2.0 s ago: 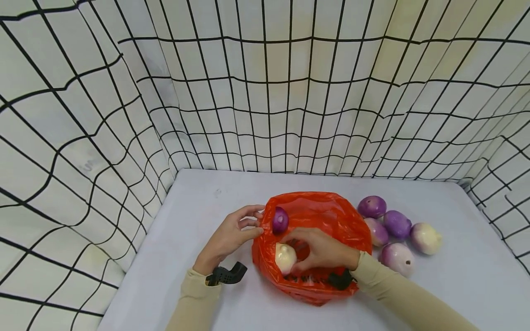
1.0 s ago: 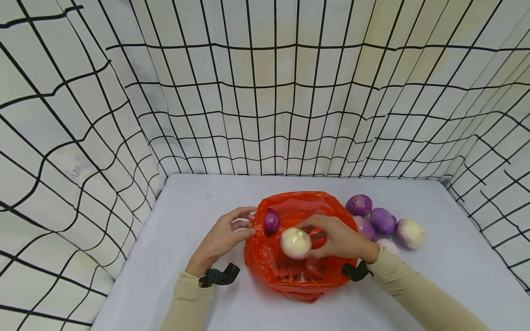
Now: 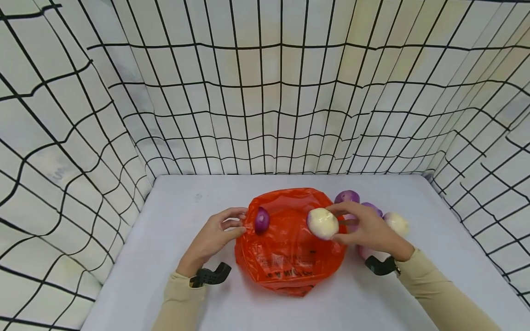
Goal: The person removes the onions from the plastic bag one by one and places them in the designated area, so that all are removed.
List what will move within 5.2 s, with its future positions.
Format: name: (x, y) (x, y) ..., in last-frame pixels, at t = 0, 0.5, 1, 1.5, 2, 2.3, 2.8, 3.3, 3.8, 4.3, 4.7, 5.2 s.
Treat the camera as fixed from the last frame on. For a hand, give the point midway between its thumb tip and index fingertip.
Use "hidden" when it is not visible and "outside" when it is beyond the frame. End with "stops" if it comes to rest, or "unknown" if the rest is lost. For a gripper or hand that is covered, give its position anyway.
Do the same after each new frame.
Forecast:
pale yellow onion with a purple tinge: (322, 223) (342, 220) (366, 219) (387, 225) (404, 241) (409, 249) (405, 252) stops
right hand: (318, 225) (337, 222) (361, 221) (383, 227) (398, 242) (403, 249) (398, 252) (404, 247) (389, 230) (350, 216) (323, 209) (290, 208)

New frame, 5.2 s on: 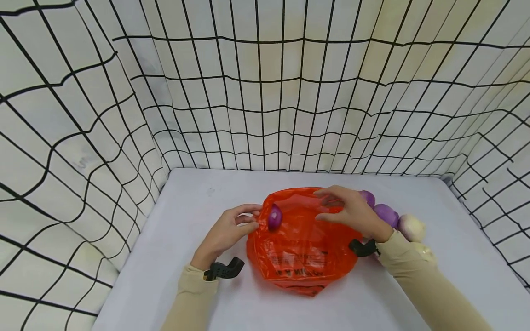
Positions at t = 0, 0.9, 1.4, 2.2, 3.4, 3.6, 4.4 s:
deep purple onion: (274, 217) (274, 217) (274, 217) (274, 217) (275, 221) (275, 221) (283, 228)
right hand: (306, 206) (276, 211) (270, 215) (267, 216) (261, 219) (261, 221) (273, 226)

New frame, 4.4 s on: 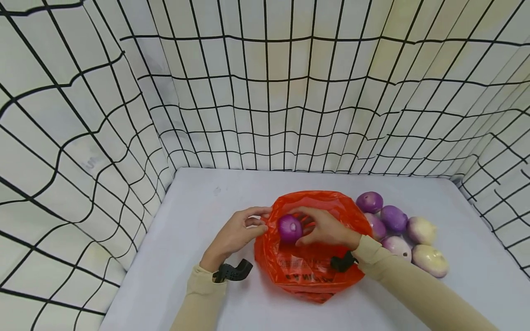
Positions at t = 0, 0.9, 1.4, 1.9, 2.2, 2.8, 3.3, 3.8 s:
deep purple onion: (289, 229) (312, 229) (335, 221) (368, 209) (393, 204) (437, 207) (463, 224) (456, 240)
right hand: (280, 227) (305, 226) (328, 219) (359, 209) (383, 204) (427, 207) (451, 225) (444, 239)

